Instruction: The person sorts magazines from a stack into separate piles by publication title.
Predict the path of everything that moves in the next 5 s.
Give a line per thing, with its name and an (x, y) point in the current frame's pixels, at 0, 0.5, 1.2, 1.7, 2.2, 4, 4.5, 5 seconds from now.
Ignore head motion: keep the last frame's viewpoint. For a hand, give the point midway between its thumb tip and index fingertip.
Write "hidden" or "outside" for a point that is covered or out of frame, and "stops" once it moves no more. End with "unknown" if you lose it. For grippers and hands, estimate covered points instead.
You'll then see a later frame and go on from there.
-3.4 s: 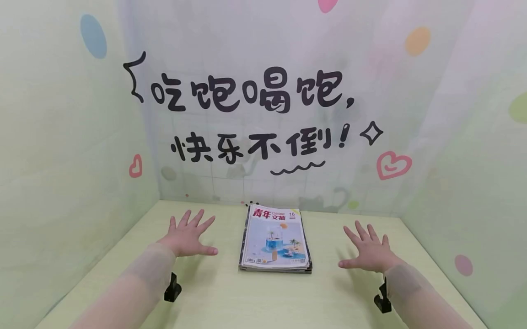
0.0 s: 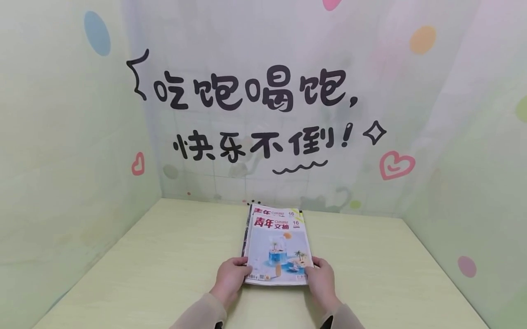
white magazine with blue popsicle cover: (278, 249) (279, 252) (279, 256) (280, 261) (295, 251) (341, 239) stops
left hand: (242, 262) (241, 265) (241, 273) (241, 281) (258, 273) unknown
right hand: (299, 261) (301, 266) (305, 275) (306, 280) (321, 273) (365, 257) (350, 247) (312, 248)

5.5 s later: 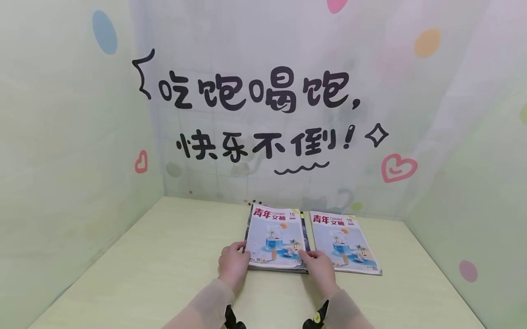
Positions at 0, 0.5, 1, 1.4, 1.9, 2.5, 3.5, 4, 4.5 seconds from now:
white magazine with blue popsicle cover: (276, 237) (276, 237) (276, 239) (276, 243) (277, 247) (276, 249) (277, 250) (279, 247) (305, 240)
left hand: (240, 246) (240, 250) (239, 254) (239, 259) (239, 263) (238, 263) (238, 263) (242, 261) (270, 252)
right hand: (295, 252) (295, 257) (296, 260) (298, 266) (300, 269) (298, 268) (298, 269) (302, 266) (329, 260)

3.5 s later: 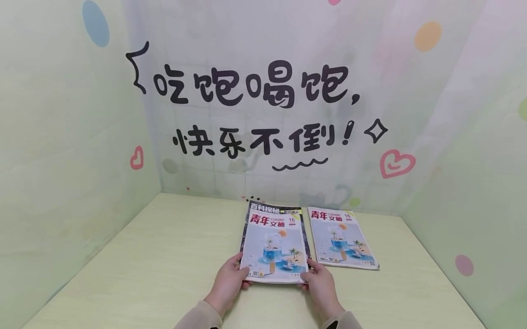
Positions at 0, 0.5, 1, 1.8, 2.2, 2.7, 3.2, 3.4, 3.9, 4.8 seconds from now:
white magazine with blue popsicle cover: (275, 247) (277, 244) (304, 237) (343, 243) stops
dark science magazine: (273, 207) (273, 207) (273, 207) (273, 207) (273, 207) (273, 207) (273, 207) (273, 207) (273, 207) (275, 235)
left hand: (236, 260) (240, 258) (268, 249) (312, 260) (317, 266) (315, 264) (307, 258) (292, 253) (256, 245) (234, 251)
right hand: (296, 266) (300, 262) (327, 257) (366, 261) (367, 262) (368, 263) (350, 248) (331, 248) (303, 256) (298, 257)

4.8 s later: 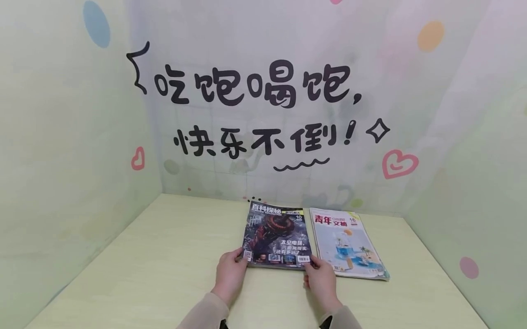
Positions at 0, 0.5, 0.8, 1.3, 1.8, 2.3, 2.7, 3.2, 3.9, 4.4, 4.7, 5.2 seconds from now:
dark science magazine: (277, 236) (278, 236) (278, 239) (277, 242) (277, 244) (276, 248) (262, 241) (233, 229) (207, 226) (203, 228) stops
left hand: (235, 252) (236, 254) (235, 256) (236, 258) (236, 258) (234, 262) (222, 256) (192, 245) (164, 241) (157, 242) unknown
right hand: (299, 259) (300, 262) (301, 264) (300, 265) (302, 264) (300, 267) (288, 259) (256, 243) (226, 241) (214, 252) (222, 249) (252, 241)

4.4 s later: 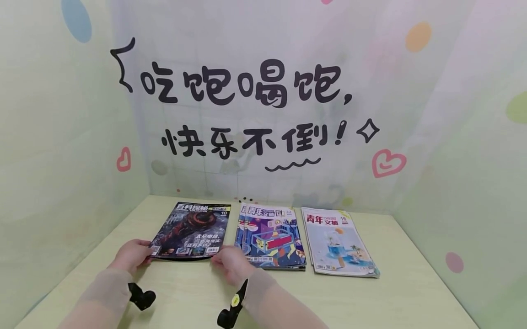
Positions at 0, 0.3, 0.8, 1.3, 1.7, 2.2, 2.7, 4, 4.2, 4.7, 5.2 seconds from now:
purple cartoon cover magazine: (268, 236) (268, 236) (268, 236) (268, 236) (274, 242) (276, 240) (276, 240) (277, 244) (277, 247) (276, 251) (276, 253)
right hand: (205, 255) (214, 252) (244, 243) (279, 242) (293, 247) (293, 254) (291, 256) (293, 262) (293, 264) stops

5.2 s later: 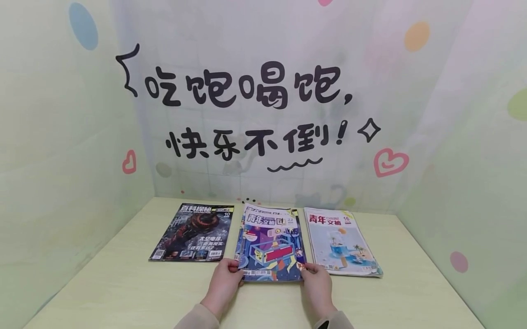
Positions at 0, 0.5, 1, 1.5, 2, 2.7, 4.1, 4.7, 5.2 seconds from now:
purple cartoon cover magazine: (271, 246) (271, 248) (269, 252) (271, 251) (270, 250) (272, 250) (340, 244) stops
left hand: (232, 267) (232, 266) (230, 268) (232, 267) (232, 267) (234, 265) (306, 257) (309, 264) (293, 250)
right hand: (295, 266) (294, 267) (293, 269) (295, 267) (296, 269) (299, 268) (365, 261) (368, 267) (354, 249)

